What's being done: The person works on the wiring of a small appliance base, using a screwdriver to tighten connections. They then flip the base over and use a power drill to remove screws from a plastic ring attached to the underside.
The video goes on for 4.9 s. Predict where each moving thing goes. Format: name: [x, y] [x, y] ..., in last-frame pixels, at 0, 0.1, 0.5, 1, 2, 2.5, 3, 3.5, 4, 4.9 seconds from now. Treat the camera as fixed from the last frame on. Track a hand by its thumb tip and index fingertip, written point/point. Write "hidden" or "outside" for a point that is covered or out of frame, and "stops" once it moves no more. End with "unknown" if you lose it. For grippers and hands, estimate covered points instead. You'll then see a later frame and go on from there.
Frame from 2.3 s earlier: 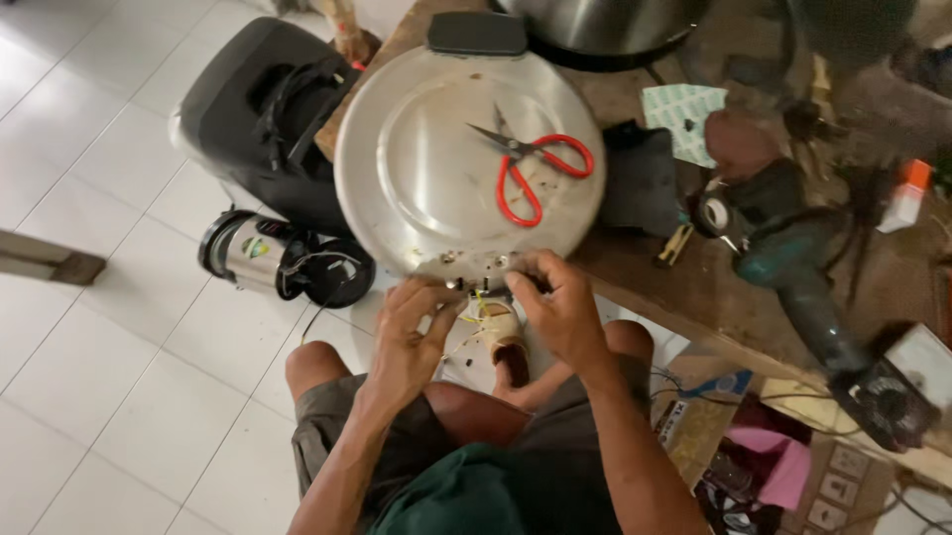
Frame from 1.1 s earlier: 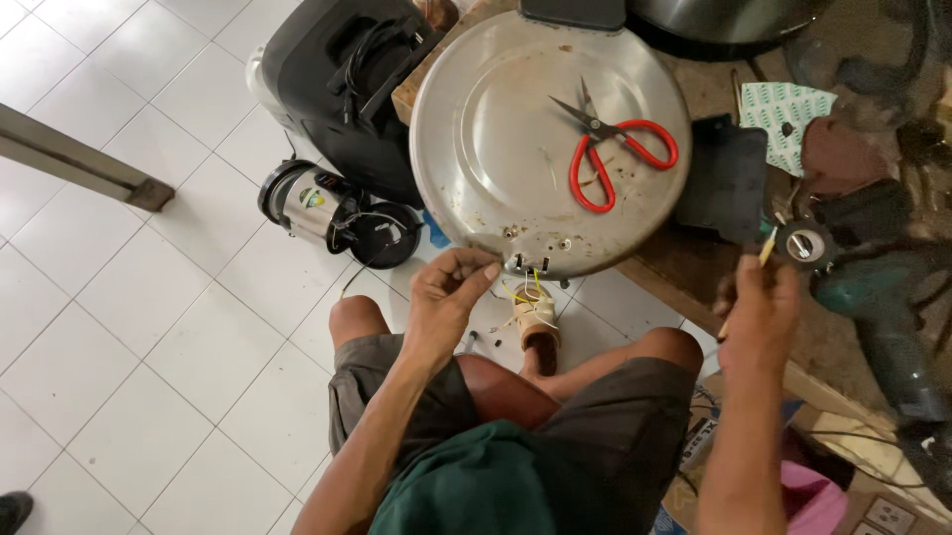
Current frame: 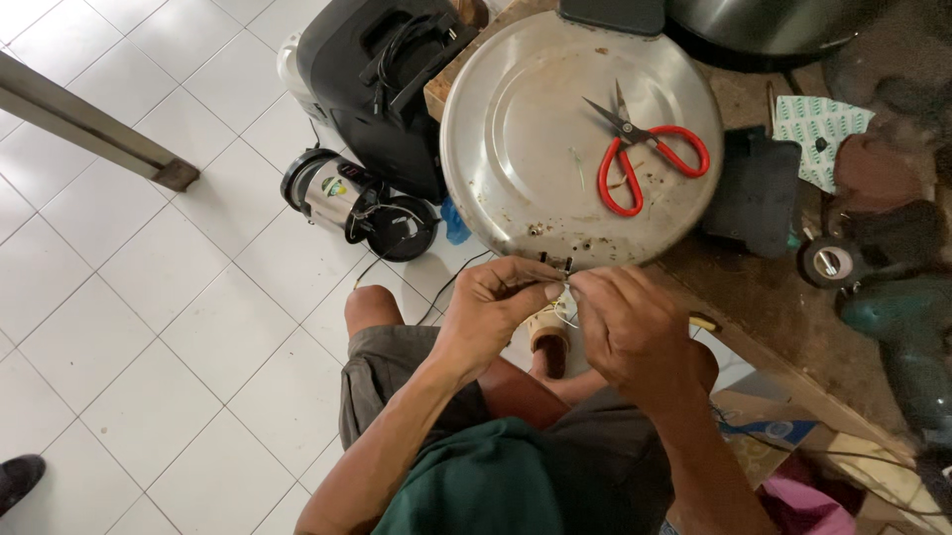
right hand: [579, 290]/[568, 280] [578, 289]/[573, 280] [580, 285]/[576, 275] [608, 265]/[603, 256] [585, 275]/[581, 271] [588, 272]/[587, 266] [577, 277]/[569, 279] [583, 278]/[579, 277] [591, 280]/[582, 273] [587, 273]/[577, 273]

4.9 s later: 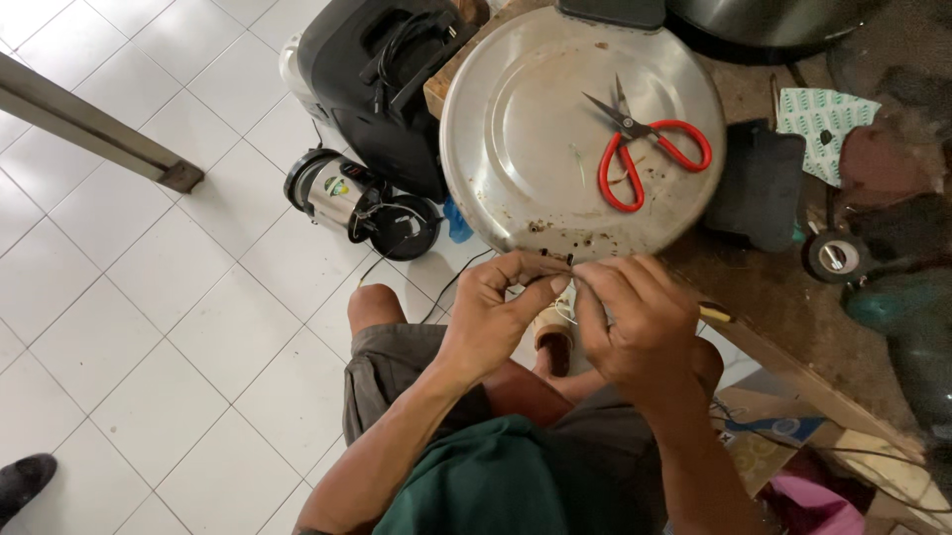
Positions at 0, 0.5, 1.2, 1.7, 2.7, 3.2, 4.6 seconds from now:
yellow and black utility knife: [666, 299] [662, 302] [665, 309] [632, 300] [651, 312] [667, 305] [663, 306]
right hand: [585, 268]/[574, 268] [579, 271]/[574, 273] [601, 261]/[597, 260] [601, 266]/[603, 264] [596, 271]/[595, 270] [585, 271]/[580, 273] [583, 268]/[577, 272]

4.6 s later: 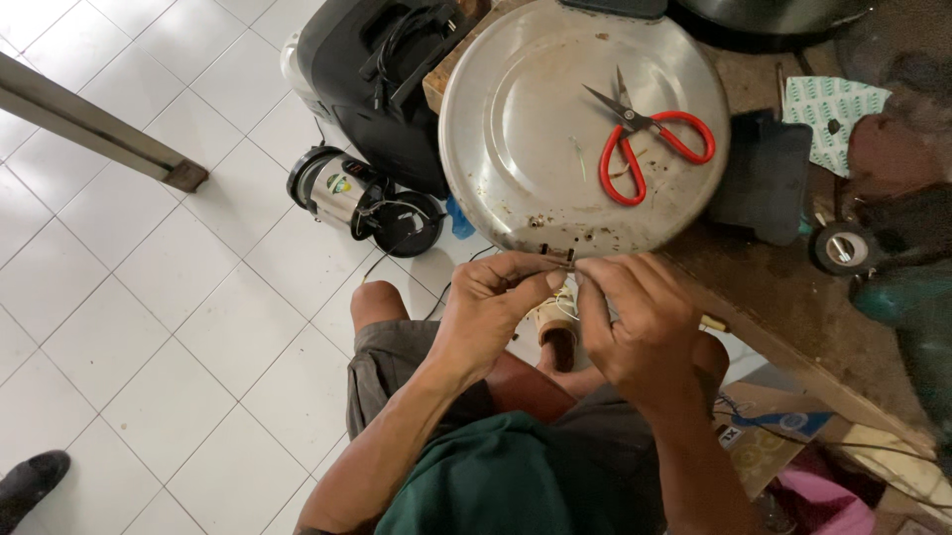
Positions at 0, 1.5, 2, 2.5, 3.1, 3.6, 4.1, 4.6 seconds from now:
yellow and black utility knife: [663, 300] [671, 295] [732, 273] [609, 305] [604, 302] [604, 307] [615, 328] [626, 349]
left hand: [563, 273]/[560, 259] [566, 273]/[562, 260] [551, 267]/[549, 259] [563, 269]/[560, 261] [553, 270]/[557, 275] [548, 265]/[557, 276] [550, 279]/[559, 294] [549, 275]/[565, 293]
right hand: [582, 262]/[576, 266] [586, 263]/[578, 261] [719, 254]/[720, 245] [564, 289]/[576, 265] [570, 278]/[569, 271] [596, 291]/[577, 253] [570, 295]/[562, 278] [681, 278]/[655, 261]

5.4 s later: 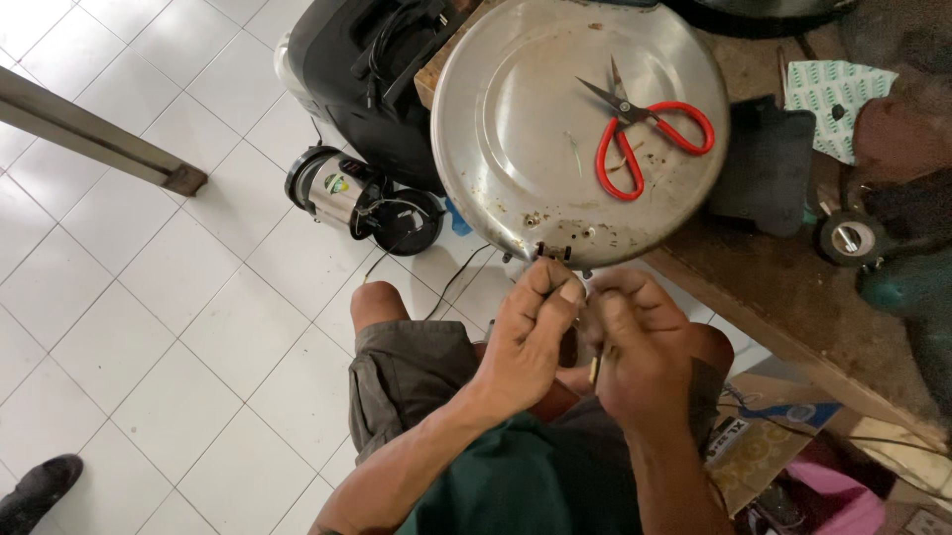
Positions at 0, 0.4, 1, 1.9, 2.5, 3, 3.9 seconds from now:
yellow and black utility knife: [598, 357] [606, 339] [620, 364] [614, 347] [617, 347] [625, 359] [602, 370]
left hand: [573, 284]/[582, 307] [556, 281]/[570, 294] [558, 291]/[575, 307] [574, 291]/[581, 302] [574, 299]/[576, 308] [578, 297]/[583, 304] [593, 300]/[587, 316]
right hand: [611, 292]/[599, 286] [596, 294]/[583, 274] [657, 276]/[631, 263] [599, 299]/[588, 291] [602, 304]/[591, 291] [626, 304]/[611, 284] [617, 307]/[605, 293]

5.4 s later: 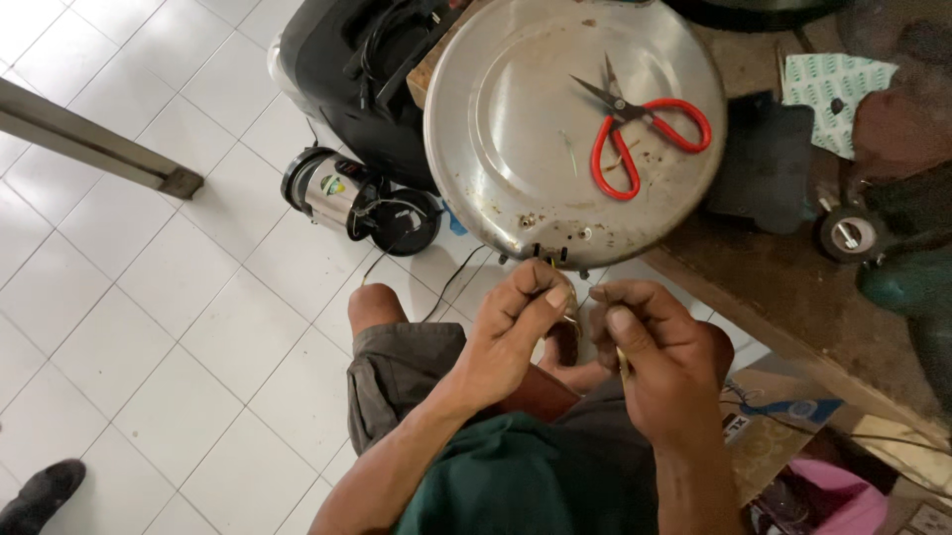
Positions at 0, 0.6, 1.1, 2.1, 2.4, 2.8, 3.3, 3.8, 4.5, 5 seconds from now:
yellow and black utility knife: [620, 354] [624, 360] [622, 328] [586, 311] [576, 313] [571, 337] [574, 319] [562, 347] [559, 328] [559, 319]
thin yellow and white wires: [567, 291] [554, 286] [546, 281] [544, 278] [542, 275] [543, 271] [536, 273] [540, 274] [520, 258] [519, 273]
left hand: [560, 291]/[556, 314] [536, 268]/[546, 279] [513, 251]/[523, 263] [528, 249]/[539, 258] [533, 247]/[545, 263] [534, 254]/[543, 265] [535, 249]/[543, 253] [532, 254]/[543, 260] [501, 239]/[505, 240] [513, 250]/[520, 261]
right hand: [617, 315]/[599, 296] [669, 273]/[648, 254] [626, 299]/[619, 286] [575, 273]/[558, 241] [556, 269]/[543, 246] [564, 269]/[549, 257] [550, 268]/[543, 248] [570, 267]/[554, 251] [545, 261]/[532, 232] [537, 270]/[529, 254]

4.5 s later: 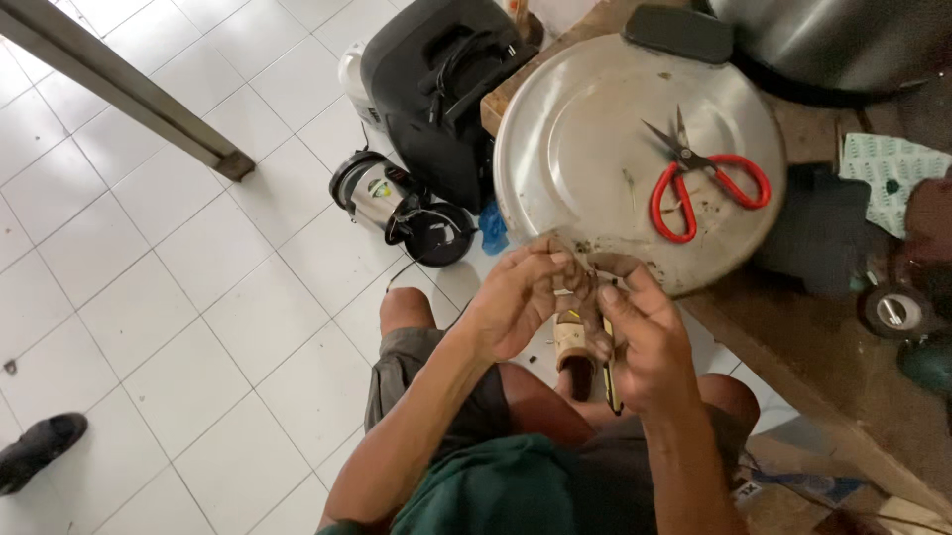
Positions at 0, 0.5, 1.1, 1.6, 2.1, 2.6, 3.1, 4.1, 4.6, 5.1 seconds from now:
yellow and black utility knife: [608, 354] [611, 345] [608, 369] [620, 357] [620, 369] [628, 369] [627, 374] [639, 370] [628, 357] [627, 365]
thin yellow and white wires: [580, 281] [579, 295] [595, 298] [595, 296] [594, 302] stops
left hand: [565, 260]/[568, 262] [578, 272]/[582, 284] [591, 284]/[595, 290] [590, 284]/[594, 292] [590, 279]/[595, 284] [582, 291]/[589, 293] [577, 297]/[583, 300] [584, 302]/[590, 299] [592, 302]/[598, 296] [585, 295]/[594, 289]
right hand: [606, 288]/[593, 259] [597, 294]/[590, 279] [619, 299]/[605, 286] [610, 299]/[596, 286] [618, 300]/[604, 279] [619, 305]/[608, 289] [629, 302]/[609, 286] [649, 296]/[633, 282] [612, 309]/[607, 292] [618, 305]/[607, 290]

